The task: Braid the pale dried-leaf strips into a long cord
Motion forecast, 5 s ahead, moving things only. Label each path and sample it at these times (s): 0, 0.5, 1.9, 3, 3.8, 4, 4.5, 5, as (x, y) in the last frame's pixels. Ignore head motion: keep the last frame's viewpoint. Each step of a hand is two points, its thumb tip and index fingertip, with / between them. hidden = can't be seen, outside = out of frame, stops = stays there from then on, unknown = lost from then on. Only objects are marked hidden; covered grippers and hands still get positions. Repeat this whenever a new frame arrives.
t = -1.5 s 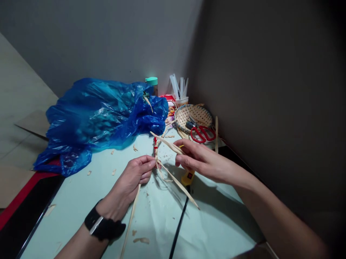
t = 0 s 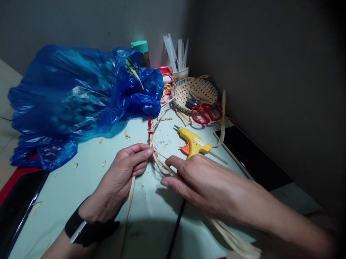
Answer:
pale dried-leaf strip: (196, 201) (190, 212) (210, 198) (198, 204) (205, 205) (204, 206) (205, 202) (203, 173)
left hand: (157, 152)/(153, 153) (158, 151)/(155, 154) (149, 156)/(147, 150) (164, 173)/(167, 172) (162, 154)/(160, 154) (161, 155)/(160, 154) (160, 156)/(157, 155) (154, 151)/(158, 149)
right hand: (167, 176)/(175, 177) (172, 158)/(173, 167) (160, 162)/(164, 170) (154, 153)/(152, 168) (157, 156)/(159, 170) (157, 156)/(160, 166) (159, 157)/(165, 159) (169, 148)/(166, 156)

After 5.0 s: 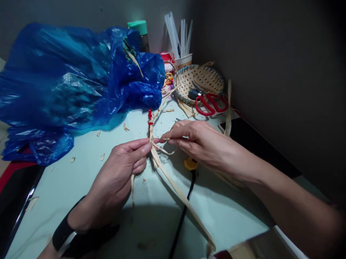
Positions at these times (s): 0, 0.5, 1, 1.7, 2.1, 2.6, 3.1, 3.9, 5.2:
pale dried-leaf strip: (208, 167) (198, 196) (201, 193) (202, 197) (202, 202) hidden hidden hidden hidden
left hand: (156, 143)/(159, 142) (158, 145)/(162, 142) (162, 146)/(164, 141) (166, 152)/(165, 146) (162, 147)/(159, 155) (160, 149)/(153, 164) (161, 153)/(159, 158) (161, 148)/(161, 148) (156, 143)/(155, 151)
right hand: (171, 140)/(169, 149) (164, 149)/(168, 154) (167, 145)/(166, 143) (167, 146)/(170, 150) (166, 152)/(169, 153) (162, 161)/(161, 162) (157, 167)/(157, 166) (158, 147)/(152, 151) (156, 147)/(156, 164)

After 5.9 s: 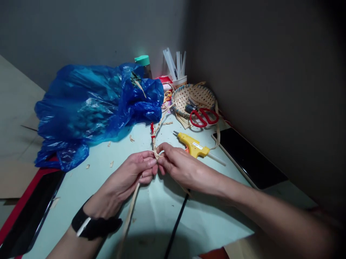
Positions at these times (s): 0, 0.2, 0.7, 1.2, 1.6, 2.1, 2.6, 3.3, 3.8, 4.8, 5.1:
braided dried-leaf cord: (155, 152) (156, 153) (156, 155) (153, 153) (154, 155) (154, 154) (155, 153) (154, 155) (156, 158) (153, 158) (151, 158)
left hand: (162, 161)/(159, 163) (160, 160)/(159, 165) (160, 161)/(161, 168) (157, 157)/(161, 161) (159, 160)/(160, 160) (155, 162)/(155, 174) (166, 170)/(163, 185) (160, 162)/(157, 155) (162, 164)/(155, 173) (158, 165)/(155, 172) (151, 166)/(143, 182)
right hand: (159, 159)/(159, 162) (163, 163)/(161, 159) (159, 164)/(168, 174) (155, 161)/(162, 163) (151, 158)/(160, 169) (155, 160)/(159, 177) (154, 161)/(155, 175) (157, 165)/(160, 181) (174, 166)/(170, 169) (153, 162)/(161, 172) (154, 163)/(163, 176)

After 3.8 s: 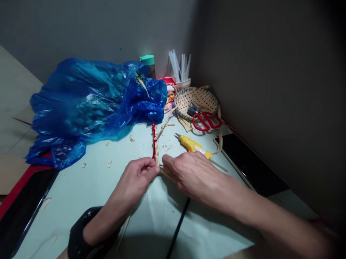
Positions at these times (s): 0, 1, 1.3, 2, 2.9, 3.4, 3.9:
left hand: (163, 166)/(156, 176) (160, 168)/(156, 175) (152, 168)/(144, 186) (169, 182)/(168, 185) (162, 166)/(160, 173) (160, 166)/(160, 180) (159, 167)/(160, 174)
right hand: (175, 170)/(171, 172) (155, 164)/(163, 176) (155, 166)/(164, 180) (157, 165)/(159, 175) (165, 169)/(166, 176) (163, 182)/(169, 187) (163, 158)/(163, 164)

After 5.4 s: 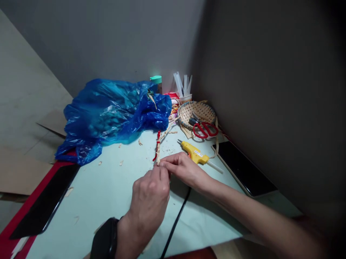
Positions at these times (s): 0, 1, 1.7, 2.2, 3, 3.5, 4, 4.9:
braided dried-leaf cord: (158, 160) (160, 160) (161, 164) (158, 162) (159, 163) (160, 166) (165, 163) (161, 164)
left hand: (159, 178)/(164, 179) (164, 163)/(166, 162) (164, 167)/(163, 172) (162, 167)/(163, 168) (159, 169)/(157, 181) (173, 193)/(178, 196) (171, 170)/(169, 171) (166, 170)/(162, 173)
right hand: (158, 164)/(164, 177) (161, 167)/(159, 176) (167, 175)/(173, 187) (161, 166)/(168, 172) (159, 168)/(165, 182) (158, 169)/(155, 174) (168, 173)/(170, 185) (180, 170)/(179, 176)

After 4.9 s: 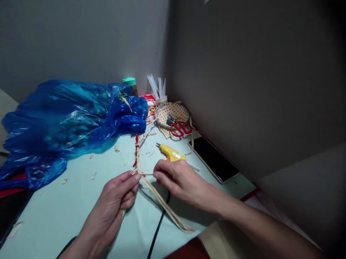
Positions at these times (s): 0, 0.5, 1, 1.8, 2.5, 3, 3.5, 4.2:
pale dried-leaf strip: (192, 138) (191, 133) (173, 128) (149, 153) (157, 176) (192, 155) (186, 166) (179, 178)
right hand: (158, 172)/(158, 177) (190, 150)/(190, 154) (185, 150)/(177, 151) (179, 166)/(171, 158) (183, 179)/(179, 178) (214, 186)/(194, 162) unknown

